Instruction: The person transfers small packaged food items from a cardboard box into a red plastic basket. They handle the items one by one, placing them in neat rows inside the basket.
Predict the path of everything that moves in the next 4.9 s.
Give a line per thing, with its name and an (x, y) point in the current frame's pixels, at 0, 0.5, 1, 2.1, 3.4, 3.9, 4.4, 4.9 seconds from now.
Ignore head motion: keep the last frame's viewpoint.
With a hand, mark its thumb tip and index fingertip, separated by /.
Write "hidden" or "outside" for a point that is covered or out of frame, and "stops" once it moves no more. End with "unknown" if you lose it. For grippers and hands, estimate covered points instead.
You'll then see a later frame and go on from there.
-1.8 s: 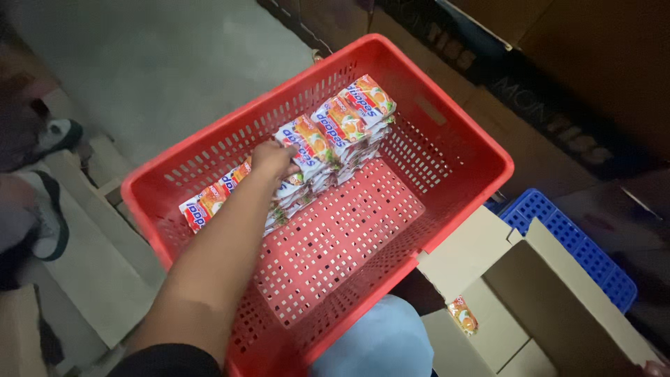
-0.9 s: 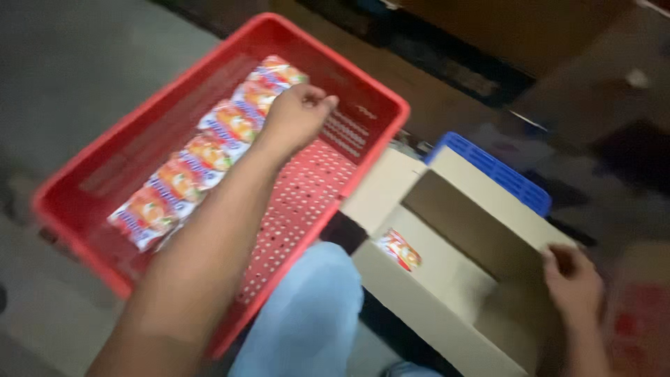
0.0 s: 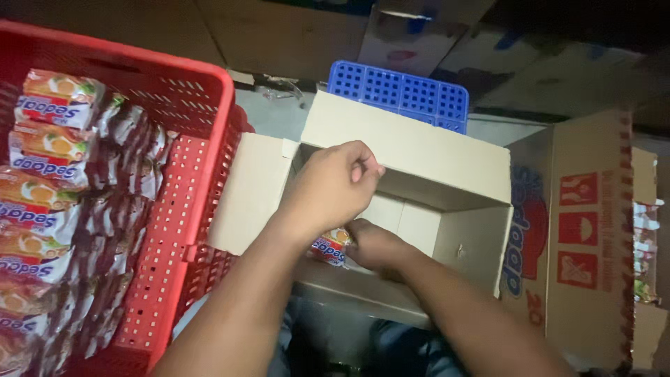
orange and white noodle packet: (331, 246) (349, 242) (434, 168) outside outside hidden hidden hidden
open, nearly empty cardboard box: (393, 215) (393, 215) (393, 215) (410, 188) (378, 221) (363, 173) outside hidden
left hand: (369, 177)/(372, 183) (355, 167)/(358, 169) (392, 178)/(376, 156) outside (287, 196)/(267, 172) (246, 167)/(229, 144) unknown
right hand: (344, 249)/(347, 234) (364, 248)/(362, 232) (457, 180)/(438, 168) (461, 201)/(496, 181) (471, 250)/(497, 232) (548, 261)/(552, 237) unknown

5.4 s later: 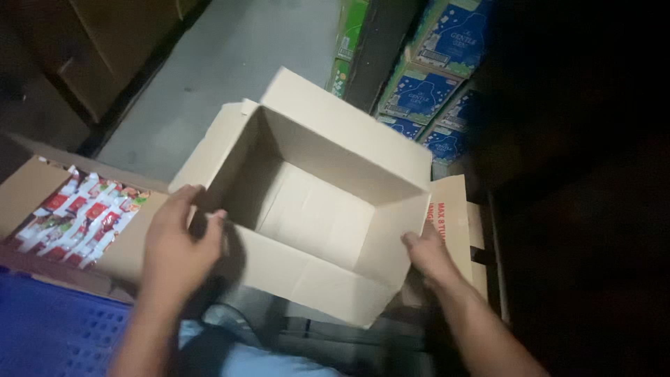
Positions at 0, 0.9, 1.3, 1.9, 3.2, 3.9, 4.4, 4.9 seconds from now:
open, nearly empty cardboard box: (314, 199) (362, 223) (320, 266) (320, 266) hidden hidden hidden hidden
cardboard box full of noodle packets: (79, 220) (79, 220) (79, 220) (164, 199) (103, 227) (5, 329) (16, 331) (9, 339)
left hand: (223, 213)/(202, 190) (245, 309)/(245, 284) (163, 322)/(160, 301) (173, 196)/(125, 211) (101, 284)/(91, 261) (91, 349)/(86, 349) (123, 353)/(158, 360) (61, 362)/(68, 365)
right hand: (405, 243)/(416, 221) (344, 261)/(337, 265) (274, 291)/(261, 300) (220, 199)/(229, 192) (154, 174)/(177, 177) outside (92, 361)/(84, 347) (95, 342)/(92, 338)

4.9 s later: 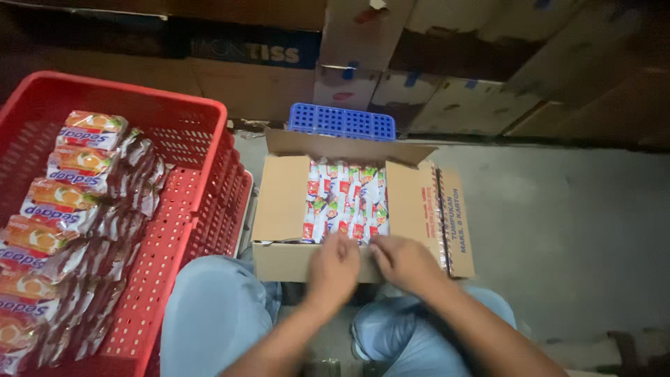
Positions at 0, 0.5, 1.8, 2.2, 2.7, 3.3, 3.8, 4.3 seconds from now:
cardboard box full of noodle packets: (345, 207) (342, 201) (340, 206) (339, 205) (339, 206) (337, 197) stops
orange and white noodle packet: hidden hidden hidden hidden hidden hidden (417, 180) (423, 144)
left hand: (352, 247)/(351, 254) (261, 199)/(257, 197) (273, 144)/(255, 161) (280, 146)/(289, 152) (285, 144)/(285, 153) (307, 149)/(307, 158) (296, 174)/(287, 180) (356, 193)/(358, 165)
right hand: (374, 256)/(372, 252) (440, 221)/(454, 220) (403, 160)/(403, 156) (426, 156)/(399, 167) (432, 161)/(402, 172) (437, 173)/(435, 173) (418, 190)/(417, 200) (448, 156)/(445, 147)

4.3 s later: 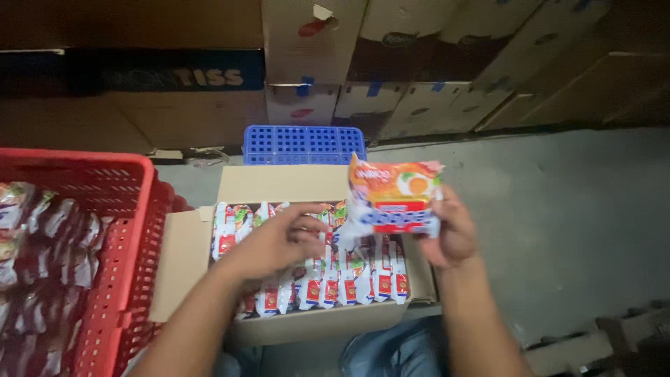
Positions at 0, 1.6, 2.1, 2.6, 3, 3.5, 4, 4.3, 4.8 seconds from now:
orange and white noodle packet: (394, 199) (120, 283) (136, 224) (124, 229) (120, 231) (115, 233) stops
orange and white noodle packet: hidden hidden hidden hidden hidden (377, 217) (381, 234) (360, 250) (315, 193)
left hand: (323, 260)/(322, 217) (117, 288)/(118, 299) (143, 234)/(144, 247) (120, 238)/(122, 247) (140, 199)/(126, 215) (304, 262)/(303, 255) (317, 240)/(310, 214) (326, 249)/(347, 241) (308, 223)/(303, 205)

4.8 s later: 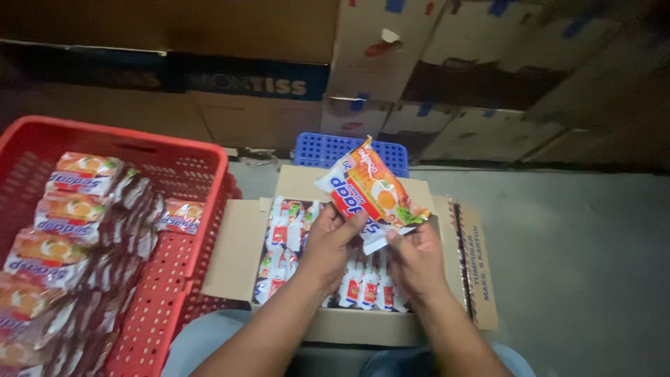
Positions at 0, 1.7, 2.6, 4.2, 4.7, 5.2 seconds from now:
orange and white noodle packet: (372, 194) (173, 237) (167, 240) stops
orange and white noodle packet: hidden hidden (416, 228) (122, 278) (147, 273) (153, 275)
left hand: (366, 219)/(360, 203) (165, 250)/(159, 266) (336, 216)/(343, 205) (135, 291)/(134, 299) (162, 280)/(154, 292) (144, 286)/(159, 293)
right hand: (388, 236)/(396, 214) (427, 219)/(437, 229) (418, 230)/(415, 232) (422, 210)/(448, 198) unknown

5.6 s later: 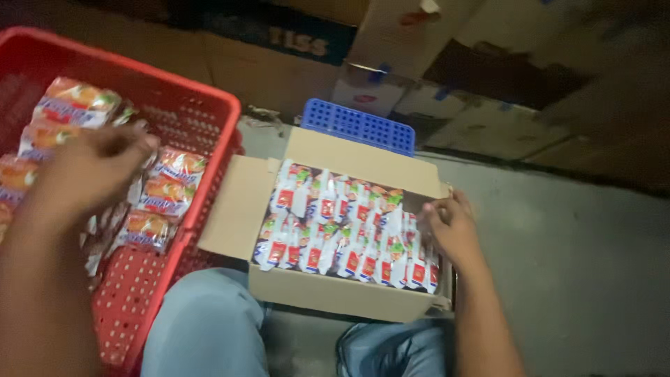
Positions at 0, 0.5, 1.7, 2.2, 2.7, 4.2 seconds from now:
orange and white noodle packet: hidden (406, 207) (74, 229) (129, 269) (156, 240) (130, 266)
left hand: (158, 147)/(147, 150) (371, 200)/(375, 201) (60, 246)/(73, 230) (128, 278)/(125, 287) (149, 250)/(147, 254) (331, 195)/(332, 192)
right hand: (427, 212)/(431, 211) (413, 217)/(411, 227) (415, 212)/(440, 193) unknown

